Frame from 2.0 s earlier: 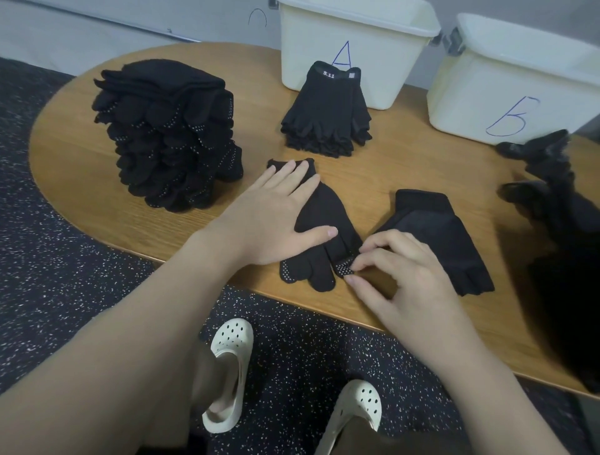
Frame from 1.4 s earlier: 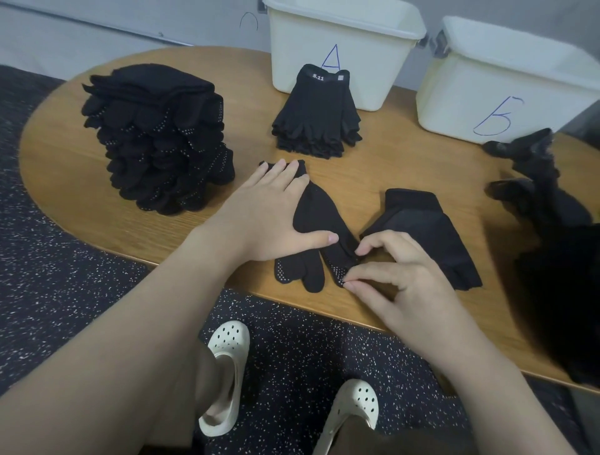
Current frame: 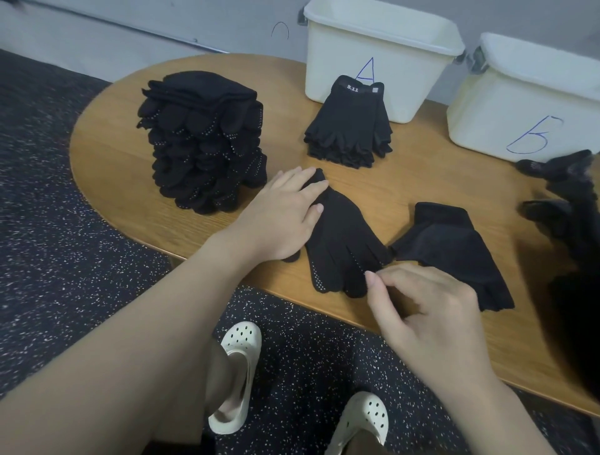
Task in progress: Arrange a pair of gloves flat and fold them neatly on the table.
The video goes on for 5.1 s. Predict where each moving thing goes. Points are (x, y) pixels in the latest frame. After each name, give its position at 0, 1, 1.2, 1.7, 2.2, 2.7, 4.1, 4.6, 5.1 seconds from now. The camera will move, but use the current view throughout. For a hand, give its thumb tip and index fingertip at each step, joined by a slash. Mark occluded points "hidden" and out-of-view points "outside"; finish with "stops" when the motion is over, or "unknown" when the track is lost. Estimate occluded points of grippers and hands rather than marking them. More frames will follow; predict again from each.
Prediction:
pair of black full-finger gloves: (337, 233) (330, 231) (316, 226) (325, 234) (330, 243) (327, 233) (352, 249) (336, 243) (327, 246)
left hand: (317, 201)/(322, 175) (310, 206)/(315, 186) (307, 207)/(309, 174) (308, 201)/(307, 175) (325, 211)/(309, 188) (327, 183)/(323, 182) (346, 228)/(348, 220) (336, 252)/(327, 197) (312, 219)/(296, 210)
right hand: (375, 273)/(376, 292) (332, 253)/(331, 253) (312, 233)/(325, 194) (323, 271)/(348, 220) (340, 259)/(341, 224) (337, 253)/(337, 221) (383, 238)/(370, 217) (352, 242)/(348, 205) (343, 219)/(341, 191)

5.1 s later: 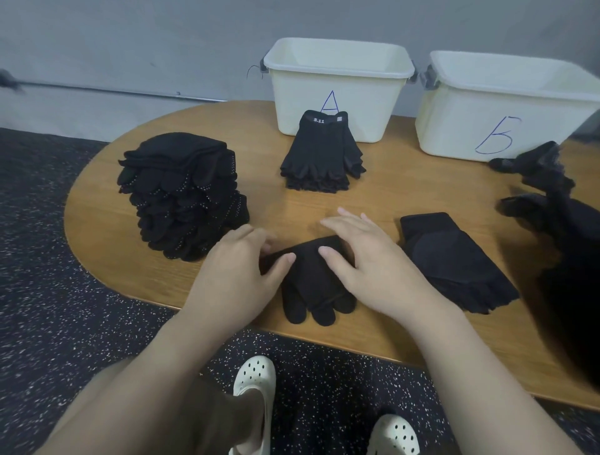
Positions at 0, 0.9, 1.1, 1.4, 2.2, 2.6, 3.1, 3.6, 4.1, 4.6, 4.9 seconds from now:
pair of black full-finger gloves: (312, 274) (309, 256) (335, 264) (324, 276) (130, 110) (159, 131) (170, 154) (182, 171) stops
left hand: (292, 251)/(278, 243) (275, 214)/(285, 225) (317, 253)/(316, 239) (307, 250)/(322, 245) (111, 99)/(116, 89) (133, 113)/(139, 116) (97, 124)/(104, 132) (153, 144)/(162, 128) (146, 136)/(157, 112) (331, 110)/(339, 74) (446, 177)/(455, 142)
right hand: (322, 246)/(318, 219) (320, 228)/(317, 240) (353, 234)/(347, 240) (331, 283)/(324, 258) (152, 96)/(166, 89) (182, 121)/(192, 103) (206, 123)/(224, 113) (174, 143)/(185, 131) (194, 144)/(203, 128) (473, 189)/(477, 166) (510, 257)/(530, 213)

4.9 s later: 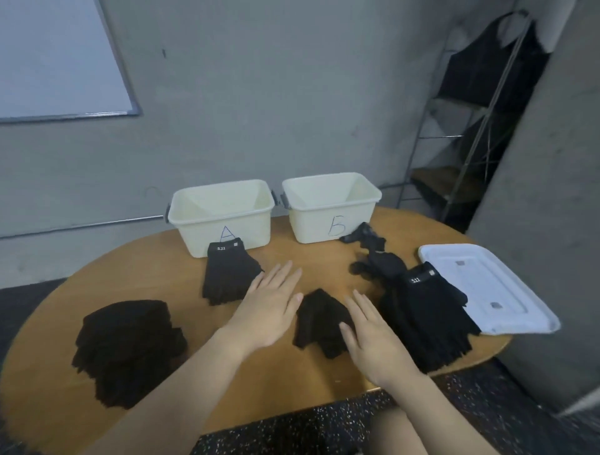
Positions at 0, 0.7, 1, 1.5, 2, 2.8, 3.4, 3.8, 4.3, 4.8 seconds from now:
black fingerless glove with 5.11 label: (386, 266) (386, 266) (384, 270) (303, 252) (265, 337) (297, 375) (326, 322) (325, 327) (318, 328) (319, 326)
left hand: (299, 290)/(300, 264) (367, 265)/(385, 249) (364, 257)/(370, 254) (298, 241)/(296, 249) (242, 314)/(251, 310) (277, 351)/(284, 356) (309, 299)/(302, 319) (310, 312)/(302, 320) (307, 337)/(301, 335) (312, 324)/(310, 299)
right hand: (342, 320)/(347, 290) (343, 311)/(355, 291) (342, 310)/(354, 291) (322, 308)/(340, 288) (277, 321)/(271, 312) (304, 345)/(305, 357) (331, 292)/(337, 298) (332, 300)/(339, 301) (317, 321)/(323, 294) (316, 327)/(326, 295)

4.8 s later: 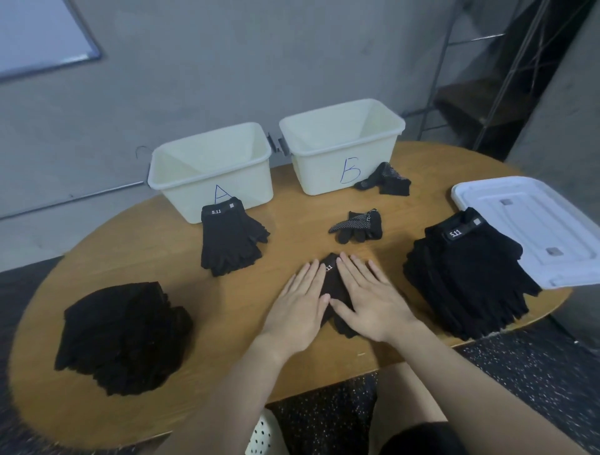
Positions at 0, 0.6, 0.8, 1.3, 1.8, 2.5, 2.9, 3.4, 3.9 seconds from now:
black fingerless glove: hidden hidden (366, 298) (359, 303) (331, 297) (321, 348) (309, 343) (285, 296) (230, 230)
black fingerless glove with 5.11 label: (336, 291) (328, 312) (329, 316) (330, 319) (317, 308) (296, 331) (287, 327) (274, 290) (224, 230)
left hand: (327, 292)/(322, 262) (307, 291)/(310, 290) (309, 300)/(294, 287) (315, 313)/(308, 318) (309, 304)/(301, 309) (272, 278)/(290, 279) (268, 278)/(284, 282) (262, 285)/(270, 280) (202, 239)/(203, 234)
right hand: (332, 295)/(341, 256) (338, 327)/(335, 288) (339, 327)/(328, 306) (323, 339)/(329, 293) (321, 329)/(322, 289) (321, 302)/(305, 293) (295, 296)/(285, 288) (285, 257)/(276, 256) (228, 204)/(239, 214)

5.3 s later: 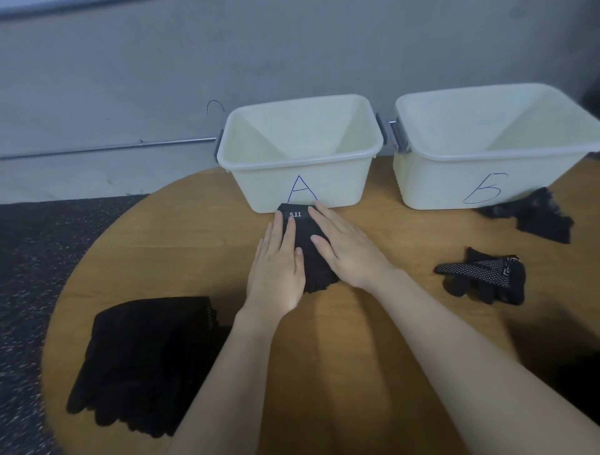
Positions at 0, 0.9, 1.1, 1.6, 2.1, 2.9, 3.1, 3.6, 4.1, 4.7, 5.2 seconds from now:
black glove with white grip dots: (534, 214) (534, 214) (534, 214) (529, 219) (440, 280) (368, 394) (358, 371) (361, 398) (368, 411) stops
black glove with white grip dots: (487, 276) (487, 276) (487, 276) (487, 276) (468, 311) (480, 357) stops
left hand: (296, 246)/(287, 215) (481, 234)/(500, 210) (488, 229)/(507, 213) (455, 233)/(474, 228) (393, 332)/(399, 304) (326, 390)/(328, 372) (344, 322)/(342, 300) (351, 345)/(350, 327) (349, 350)/(349, 342) (348, 344)/(353, 345) (325, 379)/(320, 389)
right hand: (315, 235)/(312, 207) (463, 301)/(488, 273) (475, 303)/(501, 278) (493, 304)/(499, 279) (472, 343)/(475, 324) (404, 368)/(395, 352) (380, 338)/(389, 320) (360, 345)/(374, 325) (369, 333)/(388, 338) (376, 325)/(374, 329) (372, 315)/(373, 322)

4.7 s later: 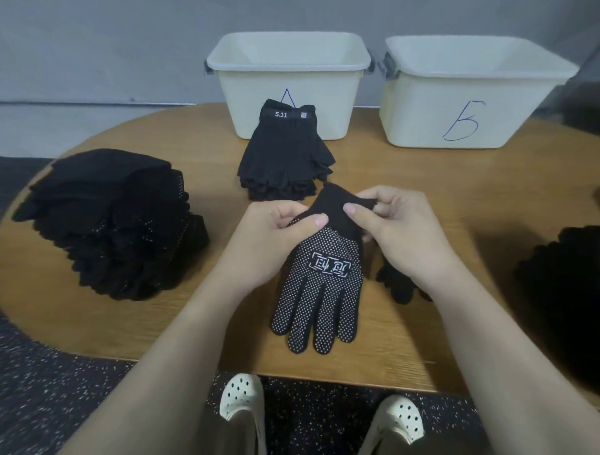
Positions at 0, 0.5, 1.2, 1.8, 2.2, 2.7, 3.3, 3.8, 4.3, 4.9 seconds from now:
black glove with white grip dots: (325, 270) (328, 270) (339, 275) (342, 280) (350, 284) stops
black glove with white grip dots: (401, 280) (401, 280) (401, 280) (401, 280) (428, 266) (436, 256) (428, 219) (376, 220) (330, 213) (359, 207)
left hand: (317, 220)/(323, 226) (291, 255)/(286, 266) (355, 294)/(349, 234) (367, 301)/(363, 240) (375, 271)/(366, 220) (375, 255)/(377, 218) (395, 244)/(390, 227) (330, 225)/(344, 233) (313, 201)/(321, 183) (320, 202)/(325, 216)
right hand: (347, 206)/(344, 208) (345, 208)/(345, 213) (353, 222)/(360, 225) (375, 220)/(384, 214) (408, 270)/(413, 251) (438, 234)/(429, 234) (439, 175)/(429, 175) (401, 196)/(402, 181) (370, 210)/(353, 184) (384, 180)/(373, 185)

